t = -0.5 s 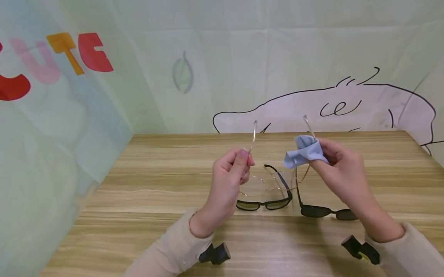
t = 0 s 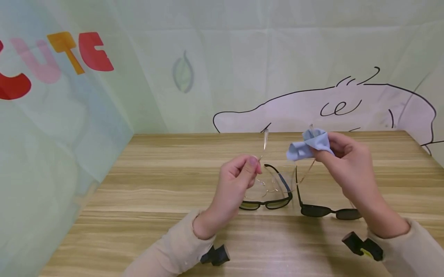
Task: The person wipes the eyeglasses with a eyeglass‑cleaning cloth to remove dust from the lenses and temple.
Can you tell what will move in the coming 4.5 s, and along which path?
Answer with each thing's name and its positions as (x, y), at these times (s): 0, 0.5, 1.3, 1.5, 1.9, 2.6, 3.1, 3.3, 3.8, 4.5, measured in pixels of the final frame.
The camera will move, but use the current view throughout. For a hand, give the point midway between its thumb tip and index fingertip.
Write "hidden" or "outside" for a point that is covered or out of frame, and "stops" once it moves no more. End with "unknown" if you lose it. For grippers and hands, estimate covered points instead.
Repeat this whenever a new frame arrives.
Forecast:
thin gold wire-frame eyeglasses: (274, 183) (274, 188) (231, 181) (251, 177) (264, 179) (274, 165) (273, 165) (271, 164) (275, 166) hidden
light blue cleaning cloth: (310, 145) (313, 146) (265, 191) (267, 189) (277, 180) (282, 168) (295, 155) (302, 148) (301, 144) hidden
left hand: (250, 165) (249, 162) (260, 153) (265, 158) (269, 160) (276, 170) (278, 185) stops
right hand: (303, 142) (301, 146) (255, 186) (258, 183) (264, 175) (272, 162) (286, 150) (293, 145) (288, 142) unknown

